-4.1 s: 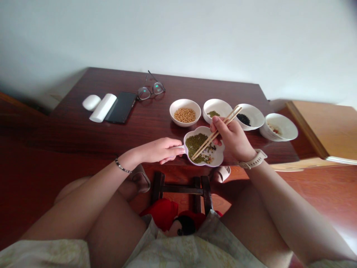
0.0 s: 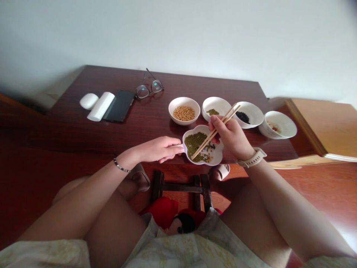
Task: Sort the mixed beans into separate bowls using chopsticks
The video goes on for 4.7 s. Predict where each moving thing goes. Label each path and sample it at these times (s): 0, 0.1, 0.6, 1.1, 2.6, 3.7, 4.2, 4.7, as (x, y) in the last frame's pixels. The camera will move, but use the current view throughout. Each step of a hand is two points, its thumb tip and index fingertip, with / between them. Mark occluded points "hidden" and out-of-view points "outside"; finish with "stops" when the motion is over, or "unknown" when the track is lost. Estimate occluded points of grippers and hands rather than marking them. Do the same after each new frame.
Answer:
pair of wooden chopsticks: (216, 131) (216, 131) (219, 130) (220, 130) (235, 131) (236, 131) (234, 131) (231, 131)
right hand: (211, 115)/(212, 131) (211, 115)/(212, 131) (215, 113)/(215, 130) (220, 113)/(217, 130) (239, 114)/(232, 130) (237, 114)/(231, 131) (233, 115)/(228, 132) (231, 116)/(227, 132)

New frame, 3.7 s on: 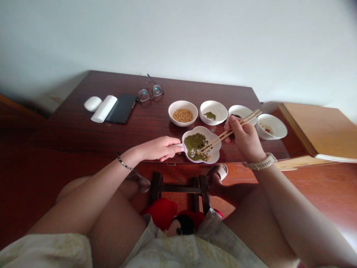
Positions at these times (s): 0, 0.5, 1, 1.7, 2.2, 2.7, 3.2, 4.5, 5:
pair of wooden chopsticks: (230, 131) (228, 131) (227, 131) (222, 132) (218, 135) stops
right hand: (231, 115)/(227, 131) (228, 116)/(224, 132) (226, 117)/(223, 132) (220, 118)/(220, 132) (215, 120)/(215, 134) (215, 121)/(215, 135) stops

